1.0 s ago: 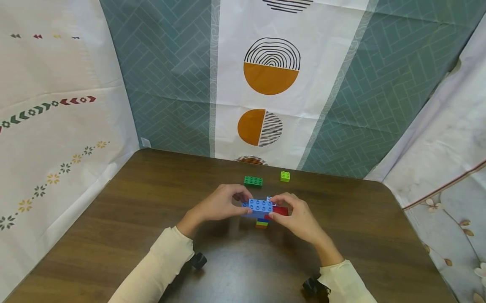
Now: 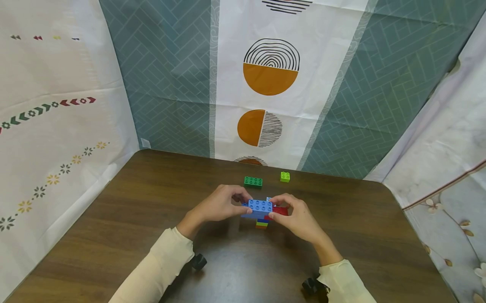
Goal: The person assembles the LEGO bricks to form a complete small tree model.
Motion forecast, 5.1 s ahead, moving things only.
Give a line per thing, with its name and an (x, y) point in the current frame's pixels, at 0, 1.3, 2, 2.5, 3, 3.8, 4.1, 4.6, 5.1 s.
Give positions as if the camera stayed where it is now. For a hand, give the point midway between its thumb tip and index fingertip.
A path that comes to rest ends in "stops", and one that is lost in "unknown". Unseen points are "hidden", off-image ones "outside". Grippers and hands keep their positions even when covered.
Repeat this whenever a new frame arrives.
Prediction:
multicolored LEGO tree assembly: (263, 214) (263, 215) (263, 214) (263, 214) (260, 214) (248, 217) (245, 216) (245, 216) (251, 215)
small pale blue square brick: (270, 199) (270, 199) (270, 199) (270, 199) (270, 199) (270, 199) (271, 203) (271, 202) (282, 194)
left hand: (250, 208) (249, 209) (250, 209) (249, 209) (246, 209) (233, 211) (230, 210) (230, 210) (237, 208)
right hand: (268, 209) (266, 210) (266, 210) (267, 209) (278, 199) (273, 199) (271, 201) (272, 203) (283, 195)

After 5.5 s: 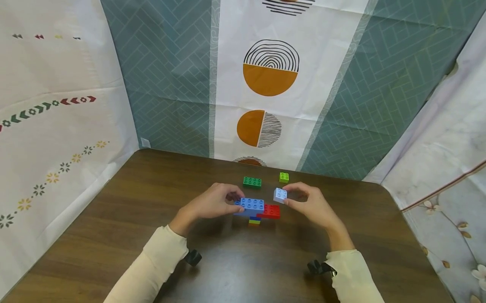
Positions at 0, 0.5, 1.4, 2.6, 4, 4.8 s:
multicolored LEGO tree assembly: (254, 212) (256, 212) (257, 212) (257, 212) (271, 214) (272, 213)
small pale blue square brick: (280, 195) (275, 202) (271, 205) (272, 206) (286, 209) (287, 208)
left hand: (242, 206) (243, 205) (245, 205) (244, 206) (239, 175) (241, 180)
right hand: (282, 196) (276, 202) (272, 206) (270, 207) (287, 211) (288, 210)

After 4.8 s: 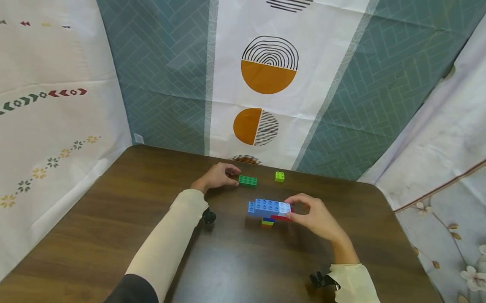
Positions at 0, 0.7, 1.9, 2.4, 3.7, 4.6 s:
multicolored LEGO tree assembly: (268, 213) (268, 213) (256, 208) stops
small pale blue square brick: (284, 209) (283, 209) (271, 203) (268, 202) (265, 206) (266, 206)
dark green rectangular brick: (248, 181) (247, 181) (251, 186) (255, 193) stops
left hand: (237, 179) (238, 180) (240, 186) (245, 192) stops
right hand: (284, 210) (284, 210) (270, 204) (267, 202) (264, 196) (264, 196)

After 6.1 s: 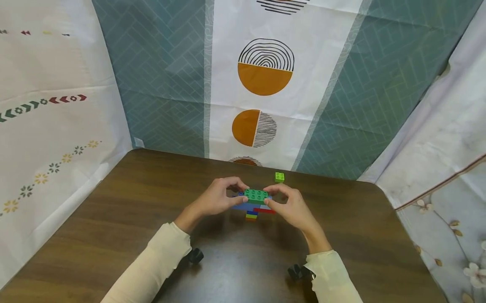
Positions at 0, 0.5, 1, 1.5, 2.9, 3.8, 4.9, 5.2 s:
small lime green square brick: (279, 177) (279, 177) (279, 177) (279, 177) (279, 178) (280, 179) (259, 190) (258, 196)
right hand: (262, 197) (265, 194) (277, 178) (282, 168) (281, 178) (282, 180) (263, 191) (262, 197)

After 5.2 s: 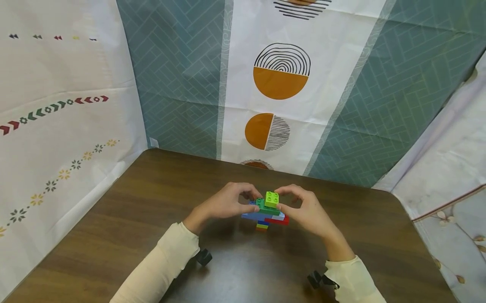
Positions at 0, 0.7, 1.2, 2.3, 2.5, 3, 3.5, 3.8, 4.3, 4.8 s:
multicolored LEGO tree assembly: (264, 218) (264, 218) (264, 218) (264, 218) (264, 218) (264, 218) (265, 211) (265, 206) stops
small pale blue square brick: (279, 215) (278, 217) (277, 218) (278, 217) (278, 217) (278, 217) (277, 209) (275, 204) (273, 200) (271, 201)
dark green rectangular brick: (267, 208) (266, 209) (267, 210) (268, 210) (267, 211) (268, 209) (268, 200) (268, 195) (266, 192) (263, 194)
small lime green square brick: (272, 199) (270, 201) (270, 201) (270, 202) (270, 202) (270, 201) (271, 192) (269, 188) (266, 185) (263, 188)
left hand: (258, 206) (258, 206) (265, 201) (265, 202) (265, 203) (265, 202) (263, 195) (261, 190) (259, 189) (256, 191)
right hand: (274, 201) (271, 203) (271, 203) (271, 204) (271, 204) (271, 203) (271, 195) (272, 191) (270, 192) (267, 194)

